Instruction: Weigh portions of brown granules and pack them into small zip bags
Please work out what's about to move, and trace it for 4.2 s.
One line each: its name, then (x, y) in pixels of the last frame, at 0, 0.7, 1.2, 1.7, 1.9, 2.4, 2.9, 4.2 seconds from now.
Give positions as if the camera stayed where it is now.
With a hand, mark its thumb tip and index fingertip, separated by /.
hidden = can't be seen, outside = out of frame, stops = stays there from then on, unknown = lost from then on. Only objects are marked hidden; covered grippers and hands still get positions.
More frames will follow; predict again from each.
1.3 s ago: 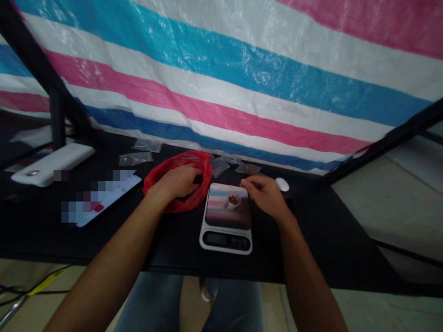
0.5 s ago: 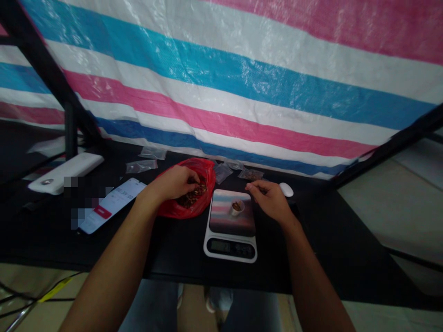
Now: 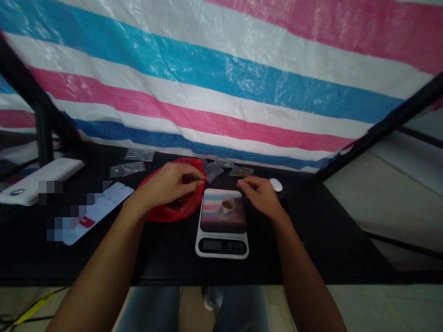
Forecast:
left hand: (202, 183)/(205, 182) (229, 206)/(234, 210) (227, 201)/(234, 205) (162, 180)/(148, 170) (159, 195)/(147, 171) (166, 180)/(168, 169) (181, 189)/(186, 191) (229, 204)/(237, 211)

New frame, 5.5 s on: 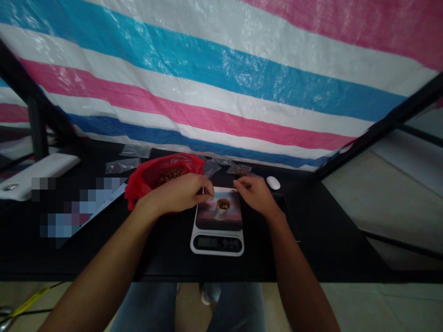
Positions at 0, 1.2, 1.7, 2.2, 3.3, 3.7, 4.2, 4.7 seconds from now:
left hand: (211, 196)/(214, 200) (211, 204)/(215, 206) (216, 198)/(224, 201) unknown

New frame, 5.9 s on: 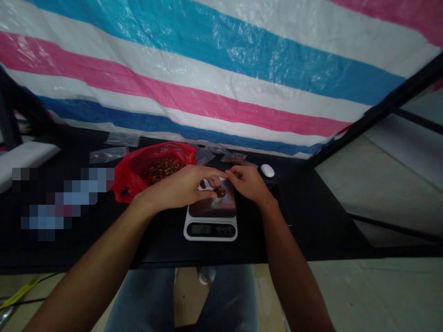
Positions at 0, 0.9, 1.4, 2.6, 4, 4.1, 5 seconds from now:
left hand: (217, 194)/(231, 179) (203, 173)/(210, 165) (221, 186)/(231, 177) (175, 178)/(178, 179) (216, 180)/(218, 182) (222, 186)/(225, 189) (219, 187)/(225, 193)

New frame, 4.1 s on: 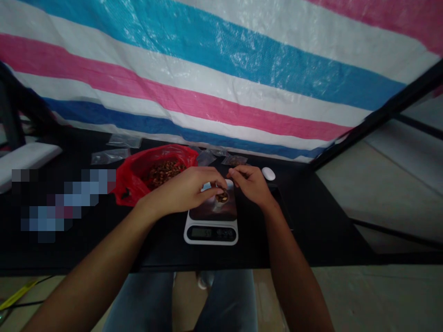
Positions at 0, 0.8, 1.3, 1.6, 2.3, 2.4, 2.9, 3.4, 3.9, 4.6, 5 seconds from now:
left hand: (223, 189)/(226, 193) (220, 191)/(226, 197) (219, 188)/(225, 191) (221, 188)/(225, 190) (223, 193)/(226, 196) (222, 191)/(225, 195) (220, 193)/(223, 196) (221, 194)/(223, 197) (223, 193)/(225, 195) (203, 166)/(205, 168) (201, 164)/(201, 167)
right hand: (228, 170)/(226, 180) (228, 170)/(226, 180) (228, 170)/(226, 180) (228, 171)/(227, 180) (228, 171)/(227, 181) (228, 171)/(227, 182) (228, 171)/(226, 181) (228, 172)/(226, 181) (228, 172)/(228, 183) (240, 163)/(236, 157) (224, 153)/(227, 148)

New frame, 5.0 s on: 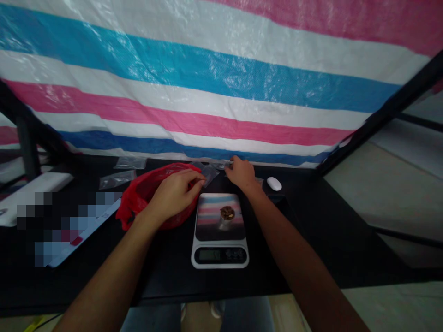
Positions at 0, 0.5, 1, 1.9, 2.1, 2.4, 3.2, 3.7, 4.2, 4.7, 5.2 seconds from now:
small clear plastic cup: (227, 215) (227, 215) (227, 215) (227, 214) (227, 211) (228, 207) (214, 186) (223, 207) (219, 210) stops
small clear zip bag: (220, 165) (212, 171) (207, 192) (210, 211) (210, 210) (209, 206) (201, 189) (200, 173) (204, 176) (219, 171) (228, 177)
left hand: (204, 180)/(206, 183) (217, 188)/(214, 160) (217, 198)/(215, 182) (218, 226)/(218, 208) (220, 225)/(220, 207) (222, 221)/(221, 206) (218, 199)/(217, 174) (207, 175)/(205, 161) (213, 184)/(210, 162) (187, 175)/(186, 178) (179, 200)/(185, 196)
right hand: (227, 166)/(230, 160) (220, 176)/(219, 165) (219, 192)/(210, 185) (230, 221)/(227, 209) (230, 219)/(224, 208) (226, 215)/(219, 204) (215, 191)/(202, 180) (224, 215)/(217, 201) (219, 182)/(213, 183) (230, 173)/(231, 173) (246, 180)/(241, 178)

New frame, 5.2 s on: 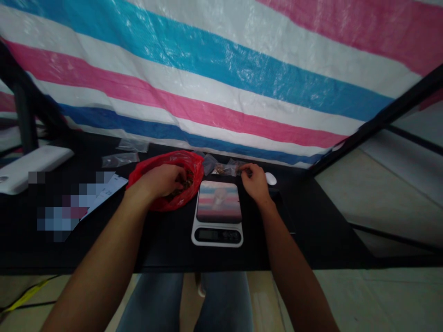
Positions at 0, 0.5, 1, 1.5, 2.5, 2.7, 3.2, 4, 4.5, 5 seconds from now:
left hand: (180, 185)/(185, 183) (181, 178)/(185, 178) (216, 184)/(221, 185) (223, 192)/(228, 196) (177, 186)/(186, 184) (186, 193)/(196, 188) (186, 181)/(191, 184) (187, 183)/(194, 185) (192, 180)/(196, 181) (206, 182)/(209, 181)

